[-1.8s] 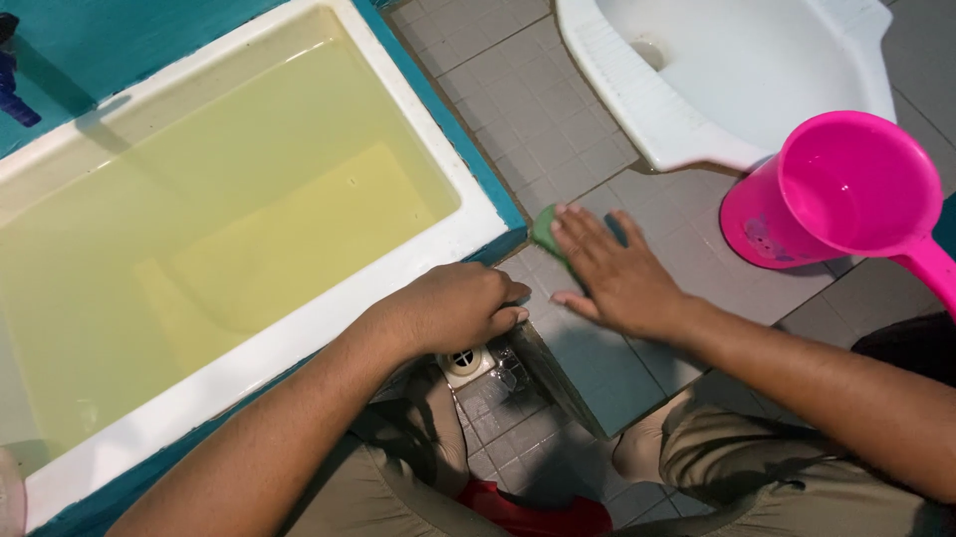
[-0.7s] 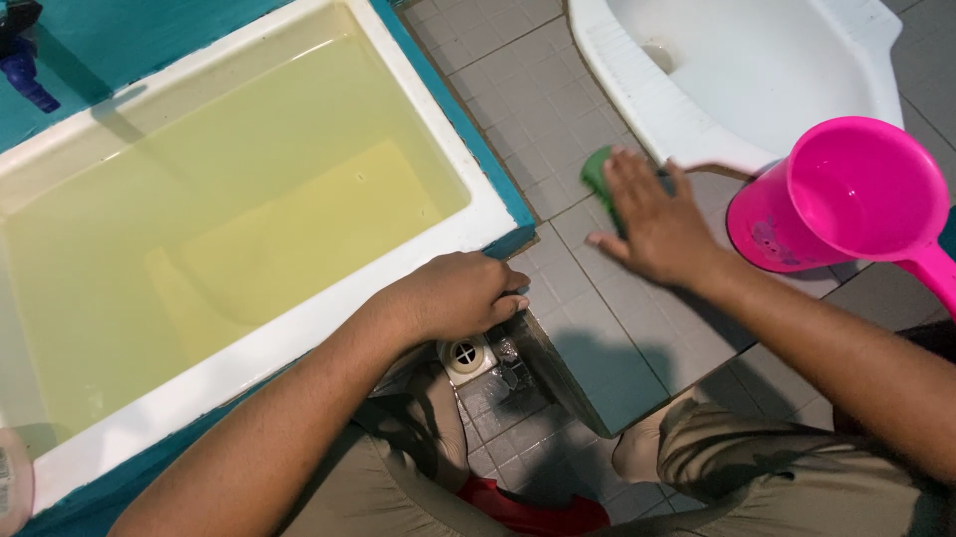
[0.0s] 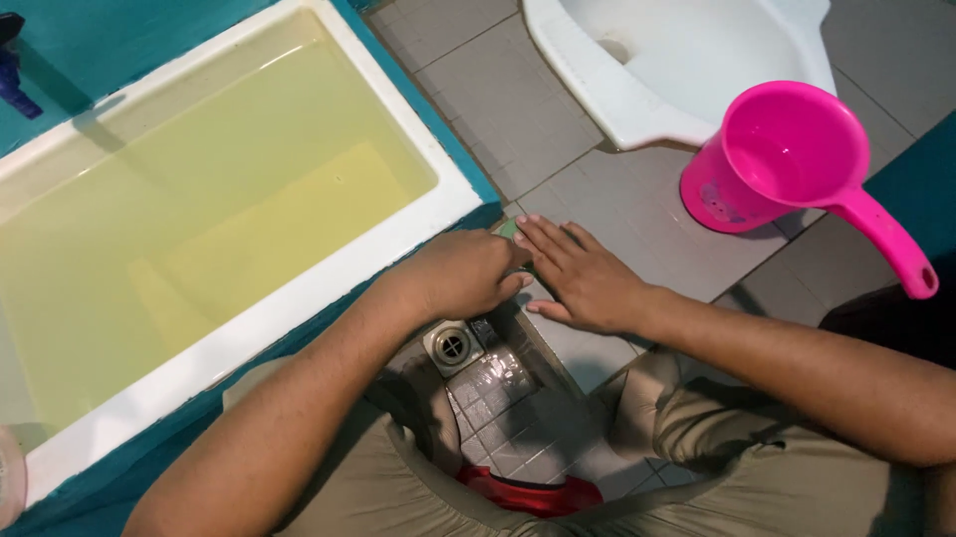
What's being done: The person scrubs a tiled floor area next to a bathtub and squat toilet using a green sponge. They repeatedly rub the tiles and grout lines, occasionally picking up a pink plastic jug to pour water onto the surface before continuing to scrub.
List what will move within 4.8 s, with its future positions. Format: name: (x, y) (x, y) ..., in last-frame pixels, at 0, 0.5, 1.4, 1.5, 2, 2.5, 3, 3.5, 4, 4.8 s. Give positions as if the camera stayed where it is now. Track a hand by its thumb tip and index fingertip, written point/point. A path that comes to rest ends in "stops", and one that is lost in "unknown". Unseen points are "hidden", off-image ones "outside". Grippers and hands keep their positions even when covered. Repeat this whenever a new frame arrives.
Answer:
green scrub brush: (515, 239) (599, 163) (597, 160) (585, 169) (545, 218) (561, 185) (570, 169) (537, 233) (597, 154) (558, 195)
left hand: (527, 275)/(519, 268) (507, 276)/(499, 269) (466, 235)/(481, 209) (462, 229)/(483, 197) (451, 231)/(485, 200) (460, 239)/(482, 200) (457, 238)/(482, 197) (454, 237)/(482, 197) (458, 228)/(488, 197) (469, 228)/(494, 196)
right hand: (526, 312)/(517, 240) (586, 212)/(600, 149) (587, 204)/(603, 144) (572, 218)/(589, 155) (555, 271)/(542, 208) (554, 241)/(561, 176) (570, 219)/(571, 156) (538, 294)/(533, 228) (590, 200)/(602, 139) (561, 251)/(556, 186)

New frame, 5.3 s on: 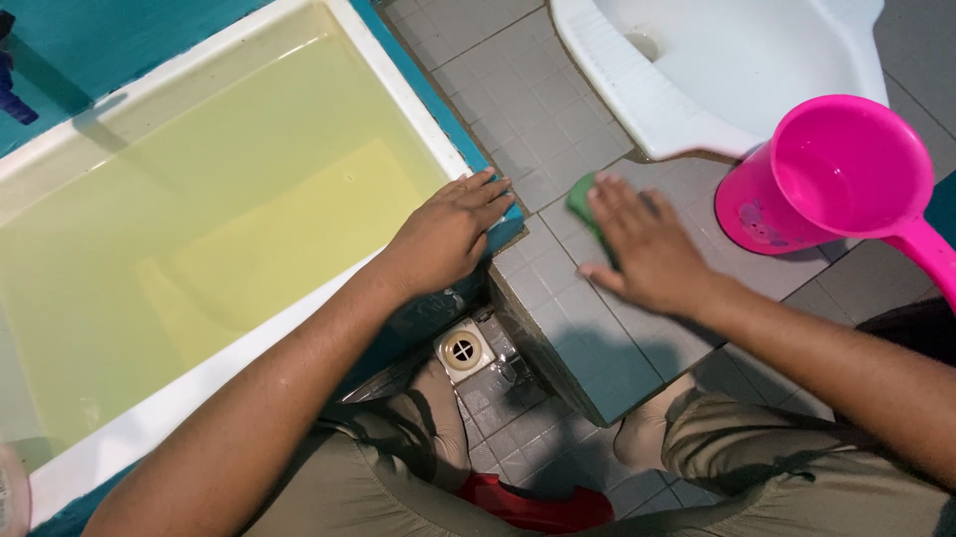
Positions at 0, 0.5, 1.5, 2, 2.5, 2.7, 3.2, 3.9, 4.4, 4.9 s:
green scrub brush: (589, 206) (580, 189) (603, 181) (555, 238) (609, 158) (598, 176) (571, 202) (540, 261) (611, 170) (558, 227)
right hand: (578, 272)/(586, 196) (579, 253)/(577, 180) (599, 239)/(604, 168) (553, 306)/(551, 233) (597, 211)/(612, 144) (585, 235)/(598, 164) (570, 260)/(566, 194) (550, 321)/(536, 254) (595, 225)/(613, 156) (564, 287)/(551, 220)

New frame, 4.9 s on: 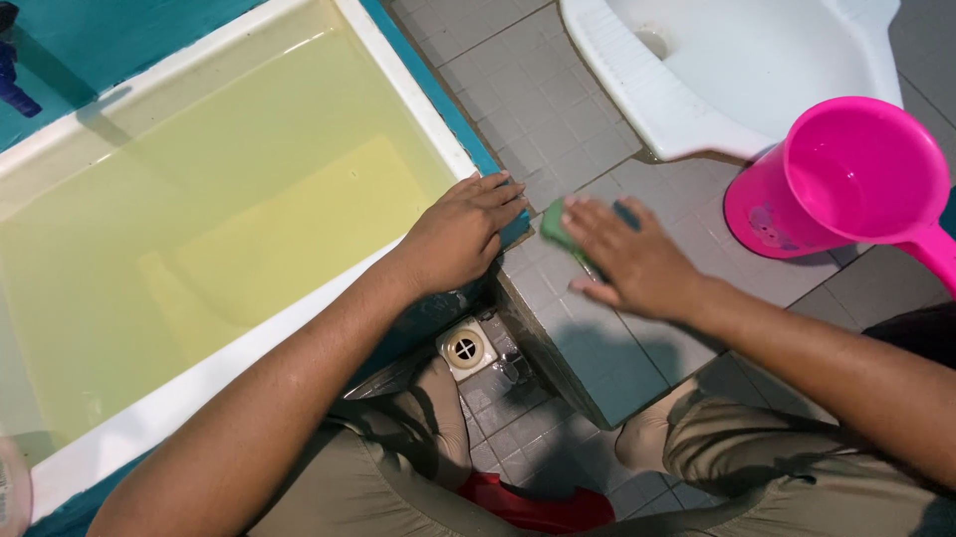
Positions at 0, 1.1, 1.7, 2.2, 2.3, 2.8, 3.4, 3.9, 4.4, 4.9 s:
green scrub brush: (563, 230) (627, 160) (557, 250) (624, 169) (600, 200) (593, 191) (549, 261) (628, 157) (644, 220) (838, 188)
left hand: (498, 237)/(524, 205) (496, 238)/(522, 207) (496, 236)/(522, 206) (496, 236)/(522, 205) (497, 235)/(524, 205) (496, 238)/(522, 207) (496, 237)/(524, 207) (496, 234)/(522, 206) (539, 214)/(573, 185) (586, 227)/(647, 206)
right hand: (569, 291)/(557, 222) (615, 212)/(629, 146) (564, 309)/(553, 242) (609, 223)/(627, 155) (586, 261)/(598, 187) (593, 250)/(591, 179) (553, 330)/(543, 255) (613, 209)/(632, 143) (653, 246)/(636, 208) (847, 221)/(840, 170)

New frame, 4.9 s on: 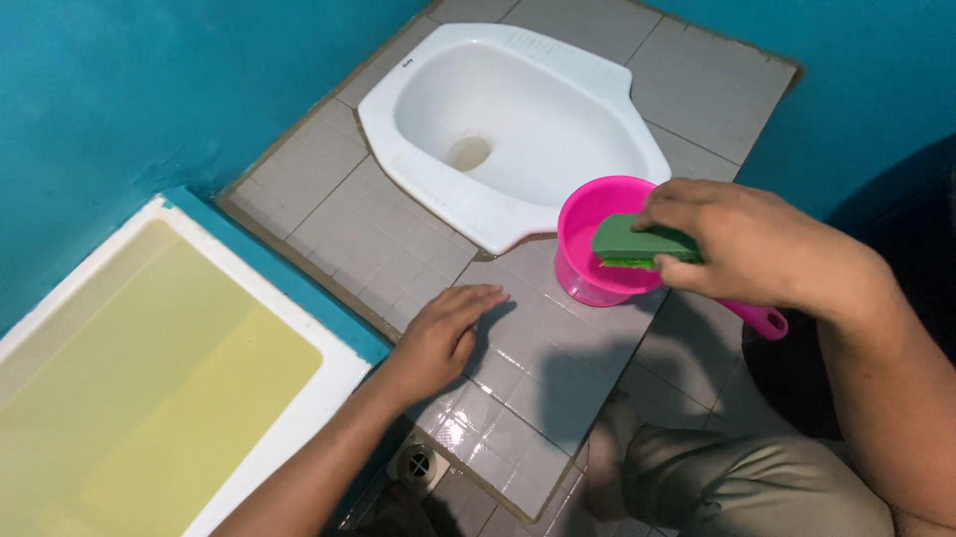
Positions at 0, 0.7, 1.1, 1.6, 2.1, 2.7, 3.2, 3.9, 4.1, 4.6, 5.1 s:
green scrub brush: (642, 243) (637, 241) (602, 238) (477, 321) (466, 276) (454, 325) (487, 244) (469, 282) (487, 248) (450, 337) (486, 257)
left hand: (465, 329)/(506, 297) (501, 318)/(539, 291) (409, 339)/(451, 309) (372, 377)/(407, 347) (385, 369)/(424, 347) (384, 367)/(420, 346) (396, 364)/(426, 342) (391, 362)/(421, 342) (406, 359)/(418, 347) (399, 346)/(367, 381) (383, 338)/(401, 325)
right hand: (657, 271)/(640, 227) (651, 258)/(637, 223) (631, 269)/(605, 216) (502, 357)/(459, 320) (495, 303)/(459, 271) (486, 359)/(448, 322) (511, 275)/(482, 235) (494, 318)/(461, 277) (500, 281)/(483, 237) (477, 390)/(443, 337) (489, 306)/(482, 244)

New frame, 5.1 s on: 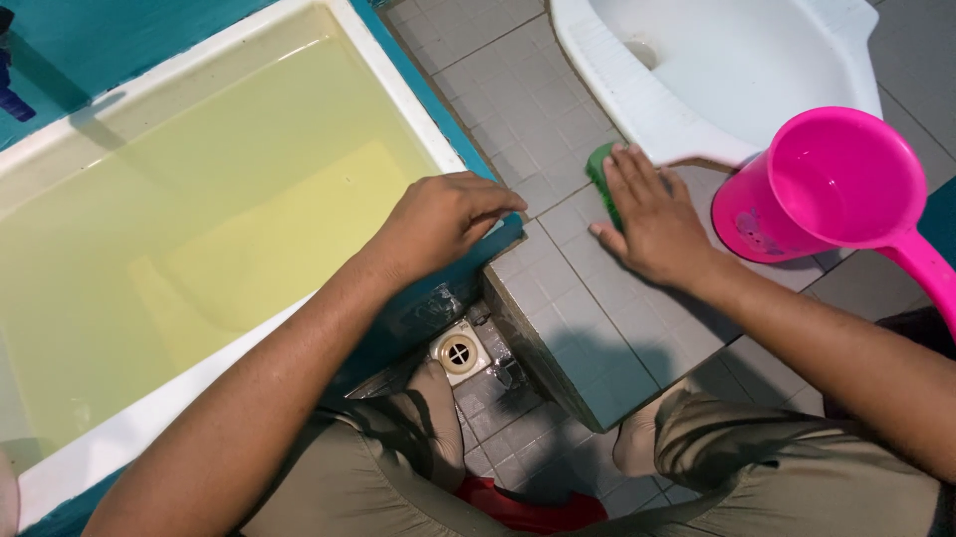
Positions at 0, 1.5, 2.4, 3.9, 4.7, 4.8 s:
green scrub brush: (606, 178) (603, 178) (603, 175) (541, 248) stops
left hand: (498, 213)/(521, 206) (510, 207)/(502, 218) (515, 217)/(503, 229) (516, 223)/(511, 230) stops
right hand: (591, 228)/(606, 164) (609, 216)/(603, 167) (600, 220)/(602, 162) (558, 295)/(535, 249) (560, 293)/(541, 247) (563, 289)/(543, 244)

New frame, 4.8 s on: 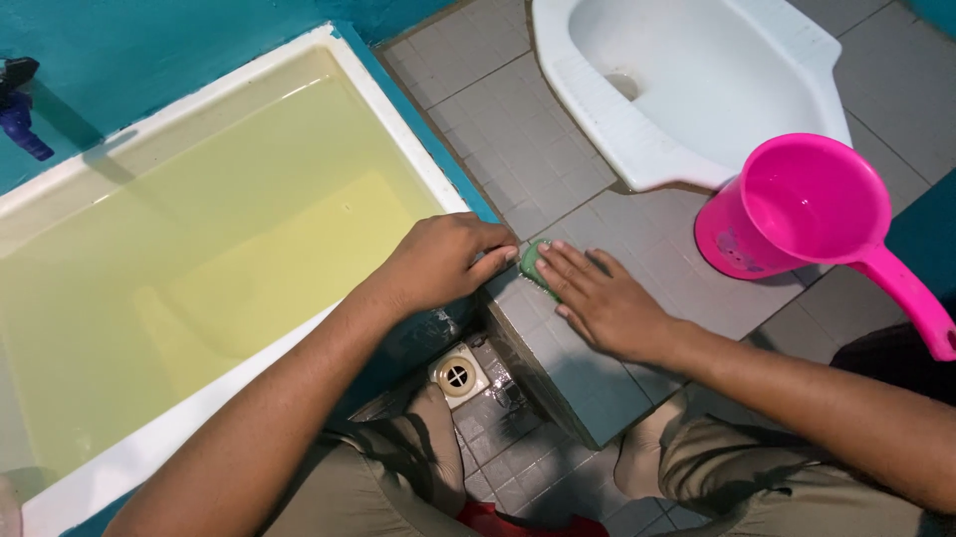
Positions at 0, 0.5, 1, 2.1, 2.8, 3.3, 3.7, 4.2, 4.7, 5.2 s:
green scrub brush: (538, 265) (601, 190) (549, 249) (594, 183) (580, 205) (554, 241) (598, 192) (551, 255) (609, 180) (536, 264)
left hand: (510, 252)/(508, 257) (510, 260)/(509, 266) (513, 255)/(511, 260) (495, 261)/(492, 270) (503, 260)/(497, 269) (501, 262)/(497, 272) (501, 265)/(498, 271) (503, 266)/(505, 268) stops
right hand: (556, 308)/(535, 265) (604, 224)/(600, 178) (561, 286)/(544, 242) (595, 218)/(592, 169) (580, 251)/(577, 194) (549, 301)/(548, 234) (589, 240)/(596, 179) (551, 317)/(544, 249) (598, 223)/(608, 166) (544, 321)/(535, 256)

